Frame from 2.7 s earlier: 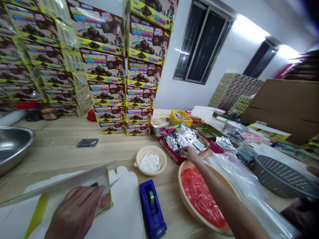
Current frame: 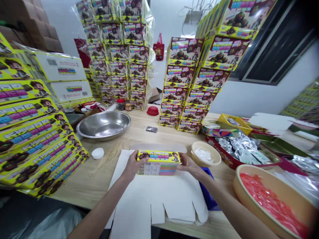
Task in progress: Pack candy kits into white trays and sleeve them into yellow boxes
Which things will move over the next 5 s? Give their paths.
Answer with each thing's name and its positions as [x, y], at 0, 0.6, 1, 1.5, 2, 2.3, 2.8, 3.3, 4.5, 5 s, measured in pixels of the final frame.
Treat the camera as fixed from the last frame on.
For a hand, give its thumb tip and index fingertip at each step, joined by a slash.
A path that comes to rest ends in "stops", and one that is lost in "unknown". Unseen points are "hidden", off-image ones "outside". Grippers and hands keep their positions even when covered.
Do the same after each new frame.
yellow candy kit box: [159, 163] [158, 162] [157, 162] [157, 163] [160, 163] [163, 166] [183, 173] [183, 172] [182, 169] [180, 172]
piece of clear tape: hidden hidden hidden hidden hidden hidden hidden [228, 210] [225, 198] [225, 211]
left hand: [148, 158]/[145, 155] [149, 158]/[145, 154] [146, 156]/[139, 147] [138, 148]/[138, 152] [150, 165]/[159, 159] [166, 162]/[173, 157] [183, 174]/[188, 167] [183, 176]/[186, 168] [187, 168]/[194, 161] [171, 166]/[171, 158]

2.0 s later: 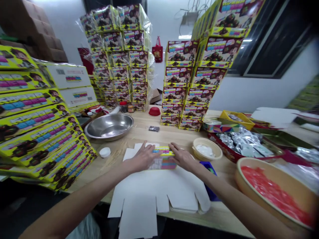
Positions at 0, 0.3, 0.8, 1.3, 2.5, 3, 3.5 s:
yellow candy kit box: [162, 158] [165, 160] [182, 166] [183, 164] [181, 162] [180, 165] [185, 169]
piece of clear tape: hidden hidden hidden [229, 200] [226, 188] [227, 200] [213, 204]
left hand: [154, 160]/[162, 154] [169, 156]/[175, 152] [184, 167]/[189, 161] [185, 168]/[188, 162] [189, 161]/[195, 155] [173, 160]/[173, 153] [173, 170]/[174, 161]
right hand: [171, 160]/[169, 146] [222, 173]/[220, 173] [224, 188]/[223, 191] [230, 202]/[229, 207] [225, 188]/[227, 191] [228, 202]/[227, 206] [218, 199]/[216, 201]

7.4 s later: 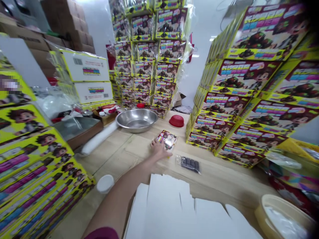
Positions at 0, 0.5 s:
yellow candy kit box: [166, 140] [163, 150]
left hand: [173, 156]/[163, 140] [154, 161]/[150, 159]

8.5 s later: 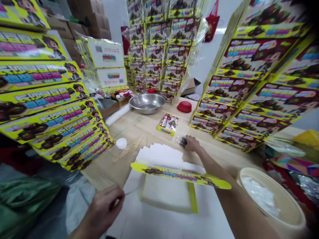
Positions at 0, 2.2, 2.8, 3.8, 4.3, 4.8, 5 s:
yellow candy kit box: [170, 188] [170, 188] [170, 188] hidden hidden [173, 179] [168, 174]
dark candy block in clear wrap: [183, 141] [176, 186] stops
small white plastic cup: [121, 143] [122, 175] [156, 186] [155, 188] stops
red sauce packet: hidden hidden hidden hidden outside [249, 235] [182, 183]
left hand: [124, 197]/[125, 203] [127, 183]/[128, 168] [156, 198]/[154, 189] unknown

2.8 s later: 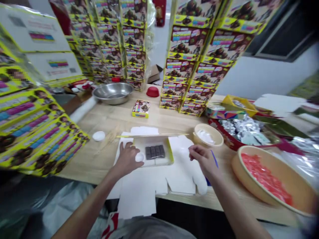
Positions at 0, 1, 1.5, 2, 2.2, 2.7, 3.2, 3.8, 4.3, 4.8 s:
red sauce packet: hidden hidden [262, 163] [198, 157] [159, 148] stops
flat white sachets: hidden hidden hidden hidden hidden hidden hidden [236, 141] [245, 142] [231, 145]
right hand: [189, 150]/[189, 150] [251, 163]/[251, 157] [263, 161]/[263, 162] [196, 145]/[196, 147] [166, 139]/[165, 141] [226, 138]/[224, 139] [247, 137]/[246, 137] [240, 130]/[241, 132] [252, 136]/[248, 140] [242, 122]/[241, 122]

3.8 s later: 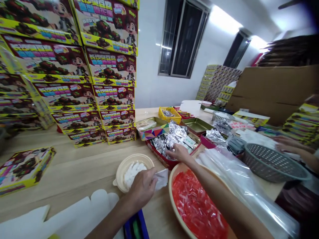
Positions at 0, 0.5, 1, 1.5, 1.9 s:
flat white sachets: [161, 179] [167, 179] [151, 197] outside outside
silver foil packet: hidden hidden [171, 130] [159, 178] outside
left hand: [155, 177]/[157, 180] [160, 179]/[162, 183] [144, 196]/[145, 204] outside outside
right hand: [168, 151]/[171, 151] [172, 166]/[171, 171] [169, 138]/[170, 137] [163, 172]/[168, 172] outside

